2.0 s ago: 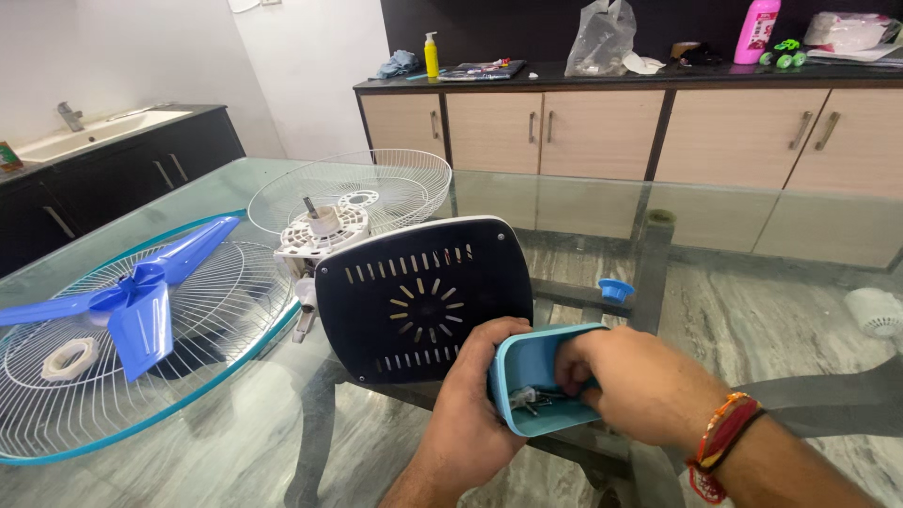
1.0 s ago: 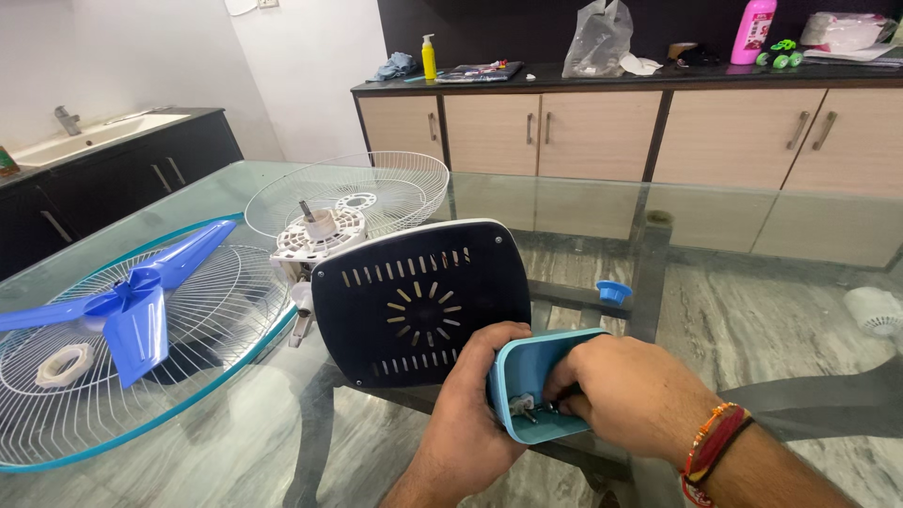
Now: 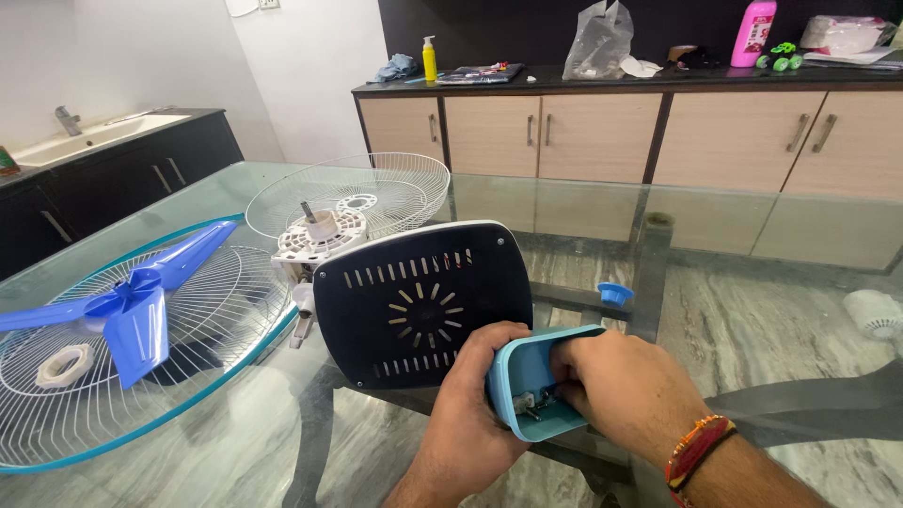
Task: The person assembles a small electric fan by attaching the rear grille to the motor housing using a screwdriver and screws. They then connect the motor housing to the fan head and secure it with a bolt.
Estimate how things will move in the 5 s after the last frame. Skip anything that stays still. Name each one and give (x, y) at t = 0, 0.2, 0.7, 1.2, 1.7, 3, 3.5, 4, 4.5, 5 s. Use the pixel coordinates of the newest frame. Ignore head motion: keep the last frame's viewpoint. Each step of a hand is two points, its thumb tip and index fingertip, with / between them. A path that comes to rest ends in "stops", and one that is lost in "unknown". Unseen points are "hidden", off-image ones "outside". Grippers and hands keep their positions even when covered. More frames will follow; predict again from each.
right hand: (571, 397)/(563, 382) (581, 395)/(562, 384) (577, 399)/(555, 390) (566, 406)/(550, 394) (596, 373)/(587, 372) (577, 341)/(577, 364) (580, 348)/(577, 364) (553, 391)/(546, 388) (578, 398)/(565, 391) (574, 407)/(554, 394)

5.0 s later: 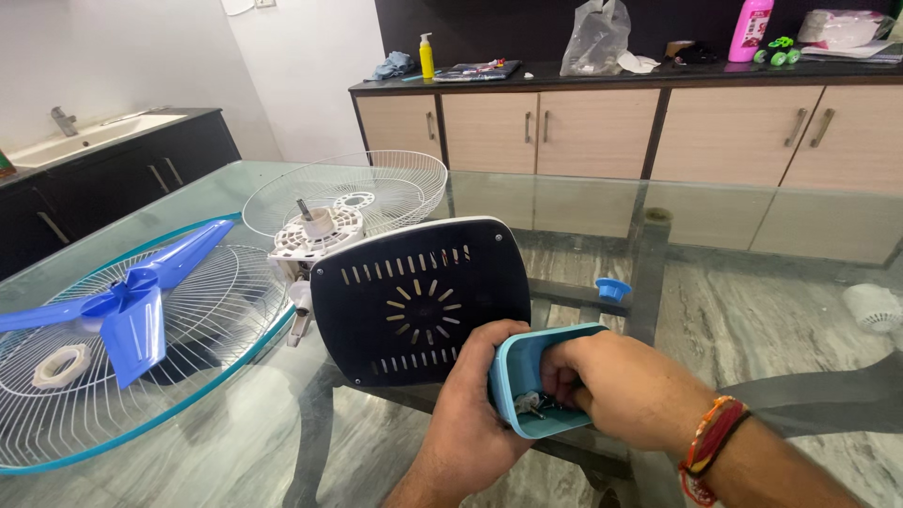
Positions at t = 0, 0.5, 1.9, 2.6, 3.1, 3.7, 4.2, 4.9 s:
light blue plastic container: (547, 380) (547, 371) (588, 339) (601, 339) (645, 333) stops
white fan stand with black base plate: (422, 305) (422, 305) (422, 305) (422, 305) (433, 302) (420, 314) (432, 297) (439, 271)
small silver screw: hidden (573, 409) hidden hidden (520, 363) (512, 367) (521, 341) (504, 368)
left hand: (561, 426)/(529, 331) (561, 418)/(521, 326) (556, 423)/(511, 304) (476, 380)/(487, 359) (487, 381)/(494, 375) (487, 385)/(496, 387) (477, 388)/(473, 379) (462, 358)/(440, 337)
right hand: (571, 401)/(551, 388) (575, 411)/(552, 402) (635, 323)/(623, 317) (620, 321)/(605, 315) (527, 367)/(517, 362) (511, 372)/(500, 370) (526, 340)/(510, 338) (508, 366)/(493, 367)

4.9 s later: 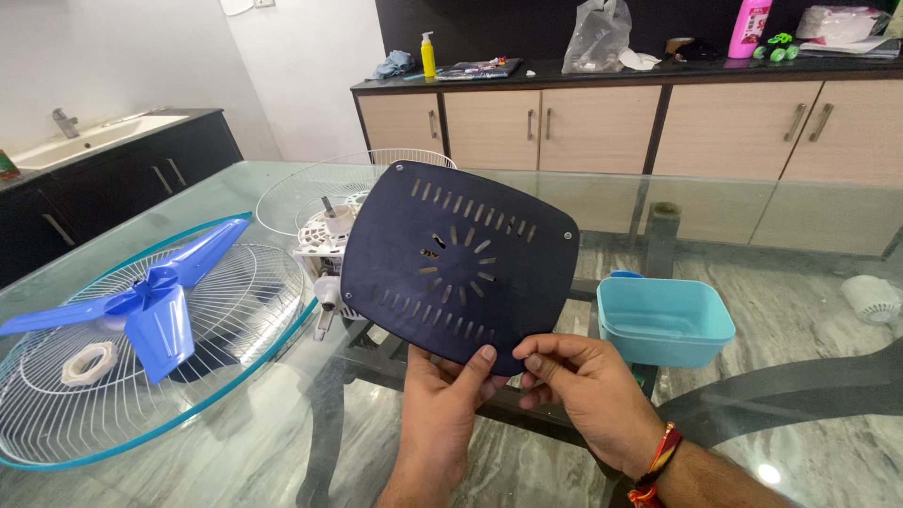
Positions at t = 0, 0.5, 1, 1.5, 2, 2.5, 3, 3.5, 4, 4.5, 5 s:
white fan stand with black base plate: (459, 264) (445, 268) (481, 254) (503, 252) (501, 252) (496, 251) (483, 249) (476, 247) (476, 248) (479, 249) (489, 251)
green-handled screwdriver: hidden hidden hidden hidden hidden hidden (602, 357) (593, 376) (593, 376) (597, 374) (588, 391)
small silver screw: (525, 358) (533, 347) (524, 360) (516, 362) (516, 364) (511, 368) (507, 358) (501, 356) (507, 357) (508, 358) (510, 364)
left hand: (485, 348)/(460, 329) (485, 346)/(438, 319) (499, 355)/(467, 322) (501, 353)/(486, 325) (494, 352)/(481, 331) (493, 350)/(478, 330) (486, 347)/(469, 323) (480, 346)/(465, 324) (482, 348)/(465, 327) (486, 346)/(469, 325) (488, 351)/(472, 332)
right hand: (529, 356)/(513, 358) (542, 361)/(532, 348) (534, 374)/(526, 360) (525, 376)/(520, 360) (522, 379)/(516, 356) (521, 373)/(520, 363) (617, 387)/(614, 360) (604, 389)/(595, 368) (601, 368)/(585, 370) (588, 377)/(581, 363) (580, 396)/(583, 393)

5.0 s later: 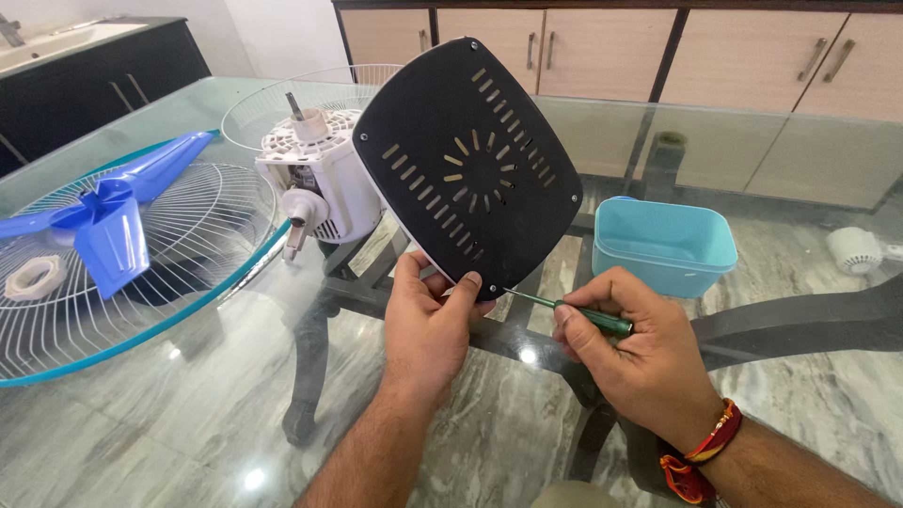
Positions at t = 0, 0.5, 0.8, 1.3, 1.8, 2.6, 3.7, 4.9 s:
white fan stand with black base plate: (474, 171) (485, 175) stops
green-handled screwdriver: (571, 312) (558, 313) (555, 310) (551, 310) (564, 308) (567, 304) (556, 312) (547, 295)
right hand: (564, 316)/(566, 314) (548, 324)/(551, 314) (545, 321)/(548, 304) (543, 328)/(542, 305) (546, 309)/(544, 302) (549, 301)/(563, 302) (551, 322)/(556, 318) (552, 311)/(543, 290)

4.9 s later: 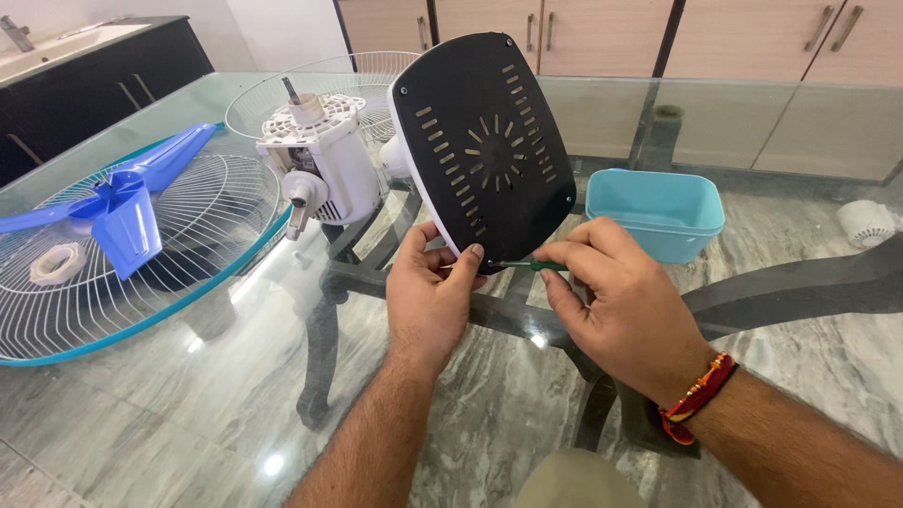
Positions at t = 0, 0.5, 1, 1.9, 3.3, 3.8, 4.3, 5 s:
light blue plastic container: (655, 213) (655, 213) (655, 213) (655, 213) (655, 213) (655, 213) (655, 213) (726, 207)
white fan stand with black base plate: (487, 152) (487, 152) (490, 154) (484, 153) (487, 156) (476, 152) (436, 163) (451, 167)
green-handled screwdriver: (540, 265) (540, 270) (536, 266) (539, 272) (562, 267) (618, 238) (611, 232) (611, 232)
left hand: (474, 246)/(459, 226) (474, 249)/(456, 229) (476, 248)/(458, 229) (474, 248)/(456, 231) (476, 251)/(458, 235) (469, 263)/(432, 232) (414, 268)/(390, 228) (418, 263)/(392, 204)
right hand: (546, 281)/(537, 260) (545, 281)/(542, 265) (541, 279)/(537, 264) (534, 279)/(533, 266) (533, 270)/(543, 281) (599, 274)/(587, 258) (606, 255)/(606, 226) (686, 228)/(680, 197)

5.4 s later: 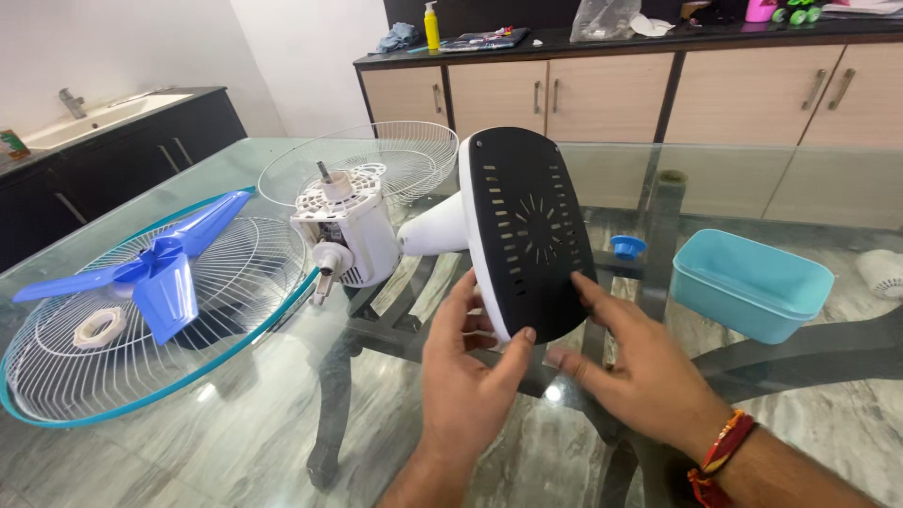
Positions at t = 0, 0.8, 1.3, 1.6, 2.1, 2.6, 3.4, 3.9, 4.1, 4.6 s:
white fan stand with black base plate: (528, 233) (539, 227) (533, 223) (543, 215) (542, 207) (541, 210) (547, 212) (548, 216) (552, 218) (574, 219)
green-handled screwdriver: hidden hidden (690, 290) (719, 297) (769, 309) stops
small blue blade cap: (628, 247) (628, 247) (628, 247) (628, 247) (621, 233) (655, 237) (714, 244) (722, 244) (712, 233) (712, 233)
left hand: (524, 335)/(479, 269) (547, 325)/(490, 260) (551, 294)/(494, 235) (561, 309)/(517, 240) (562, 296)/(507, 225) (563, 301)/(500, 231) (566, 308)/(520, 240) (566, 311)/(520, 242) (574, 311)/(527, 240) (555, 348)/(564, 252)
right hand: (556, 356)/(577, 275) (671, 333)/(637, 293) (701, 311)/(675, 281) (728, 299)/(712, 270) (628, 250)/(616, 221) (706, 245)/(697, 235) (698, 289)/(686, 273) (738, 293)/(708, 277) (669, 277)/(665, 262) (602, 303)/(626, 230)

